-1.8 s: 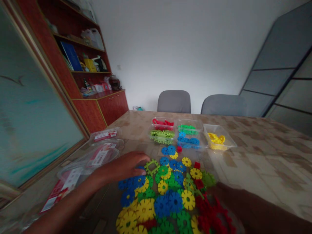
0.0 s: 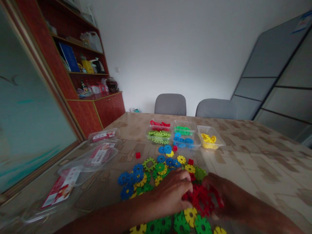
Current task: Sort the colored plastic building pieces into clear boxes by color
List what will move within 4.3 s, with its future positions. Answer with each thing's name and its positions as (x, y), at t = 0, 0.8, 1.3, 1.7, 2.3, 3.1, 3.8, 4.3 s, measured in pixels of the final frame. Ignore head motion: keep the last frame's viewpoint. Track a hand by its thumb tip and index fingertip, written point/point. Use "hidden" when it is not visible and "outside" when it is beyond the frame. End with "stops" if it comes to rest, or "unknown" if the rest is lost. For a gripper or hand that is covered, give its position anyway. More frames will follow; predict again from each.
bunch of red frame pieces: (203, 198) (190, 197) (193, 194) (187, 202) (190, 192) (188, 193) (168, 134) (160, 125)
left hand: (190, 211)/(190, 197) (176, 207)/(177, 192) (179, 190)/(177, 189) (180, 189)/(184, 187) (179, 203)/(188, 189) (187, 198)/(190, 192) (168, 139)/(167, 138) (159, 117)/(157, 119)
right hand: (214, 211)/(206, 196) (201, 214)/(187, 188) (202, 205)/(196, 204) (196, 209)/(190, 203) (197, 203)/(195, 198) (196, 190)/(200, 192) (194, 181)/(193, 174) (194, 183)/(192, 186)

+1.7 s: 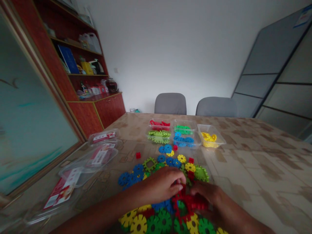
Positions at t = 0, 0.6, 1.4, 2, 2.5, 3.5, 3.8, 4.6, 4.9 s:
bunch of red frame pieces: (188, 202) (190, 192) (189, 193) (167, 134) (160, 125) (164, 124) stops
left hand: (180, 189)/(185, 187) (180, 203)/(188, 189) (188, 198)/(191, 192) (168, 139)/(167, 138) (159, 117)/(157, 119) (163, 122)/(161, 123) (165, 123)/(163, 124) (168, 124)/(166, 124) (170, 124)/(167, 125)
right hand: (197, 209)/(191, 203) (198, 203)/(196, 198) (197, 190)/(201, 191) (195, 181)/(193, 174) (195, 183)/(192, 185) (195, 186)/(191, 193) (195, 186)/(192, 194) (194, 186)/(191, 193) (195, 185)/(191, 191)

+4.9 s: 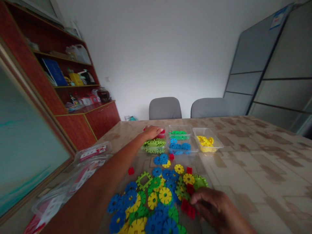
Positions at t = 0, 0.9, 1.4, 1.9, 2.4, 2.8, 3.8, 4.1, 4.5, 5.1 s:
bunch of red frame pieces: (160, 132) (152, 133) stops
bunch of blue flower-shaped pieces: hidden hidden hidden (148, 196) (148, 196) (150, 195) hidden hidden outside (147, 231)
bunch of blue flower-shaped pieces: hidden hidden (163, 223) (164, 223) (167, 221) (169, 205) (167, 225) (176, 199) (173, 214) (170, 215)
left hand: (164, 131)/(161, 132) (139, 187)/(142, 176) (152, 184)/(158, 177) outside/(137, 209) (134, 233)/(138, 223) (154, 206)/(158, 188) outside/(142, 217) outside/(147, 220) outside outside/(152, 224)
right hand: (196, 203)/(192, 210) outside (184, 212)/(176, 213) (175, 227)/(169, 216) (176, 232)/(169, 217) (174, 210)/(168, 209) outside/(164, 218) (179, 207)/(176, 206) (178, 221)/(166, 216) (179, 220)/(172, 211)

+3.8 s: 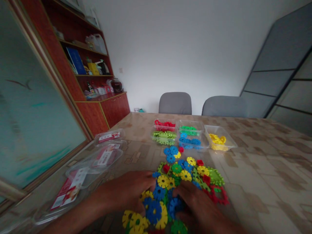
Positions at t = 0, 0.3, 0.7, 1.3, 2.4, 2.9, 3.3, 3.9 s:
bunch of blue flower-shaped pieces: hidden hidden (154, 217) (159, 207) (165, 192) (165, 193) (167, 181) (175, 188)
bunch of blue flower-shaped pieces: (175, 206) (185, 186) (181, 198) (179, 199) (184, 194) (184, 193) (186, 178) (185, 186)
left hand: (144, 210)/(155, 195) (149, 213)/(159, 199) (157, 232)/(158, 227) (154, 228)/(162, 202) (165, 198)/(167, 189) (162, 197)/(166, 189) (166, 186)/(163, 182) (173, 195)/(167, 186)
right hand: (184, 218)/(173, 200) (188, 193)/(185, 192) (185, 205)/(175, 199) (187, 205)/(181, 196) (188, 199)/(185, 199) (189, 196)/(187, 198) (186, 181)/(189, 184) (180, 191)/(184, 193)

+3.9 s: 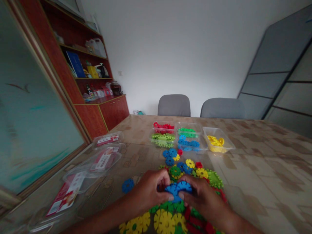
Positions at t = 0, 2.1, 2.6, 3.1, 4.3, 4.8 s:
bunch of yellow flower-shaped pieces: (143, 221) (147, 208) (149, 204) (145, 190) (146, 190) (146, 197)
bunch of yellow flower-shaped pieces: hidden (162, 220) (169, 208) (176, 197) (178, 205) (180, 204)
left hand: (172, 198)/(166, 189) (145, 217)/(151, 199) (142, 216)/(151, 198) (143, 200)/(144, 195) (142, 198)/(144, 197) (138, 202)/(146, 200)
right hand: (179, 194)/(183, 197) (177, 213)/(172, 211) unknown

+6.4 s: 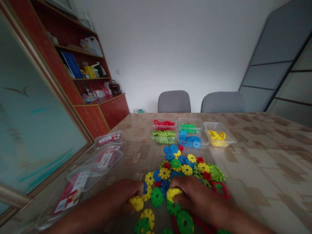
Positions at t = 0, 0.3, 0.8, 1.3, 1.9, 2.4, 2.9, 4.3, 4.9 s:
bunch of yellow flower-shaped pieces: (136, 203) (162, 182) (186, 155) (217, 135) hidden hidden hidden hidden hidden
bunch of yellow flower-shaped pieces: (174, 194) (173, 180) (192, 154) (219, 135) hidden hidden hidden hidden hidden
small red square piece: (181, 148) (181, 148) (181, 148) (181, 148) (181, 148) (181, 148) (183, 152) (186, 179) (195, 195)
small red square piece: (200, 160) (200, 160) (200, 160) (200, 160) (200, 160) (200, 160) (200, 160) (203, 184) (206, 170)
left hand: (128, 209)/(136, 201) (162, 189)/(161, 182) (171, 171)/(166, 167) (161, 160)/(161, 158) (168, 170)/(169, 155) (172, 158)/(174, 152) (187, 162)/(190, 150) (188, 192)/(189, 182) (197, 207)/(198, 200)
right hand: (177, 200)/(172, 198) (174, 183)/(173, 183) (190, 154)/(188, 153) (232, 135)/(225, 132) (190, 157)/(184, 154) (192, 155)/(186, 154) (207, 162)/(199, 162) (209, 189)/(206, 192) (212, 176)/(209, 177)

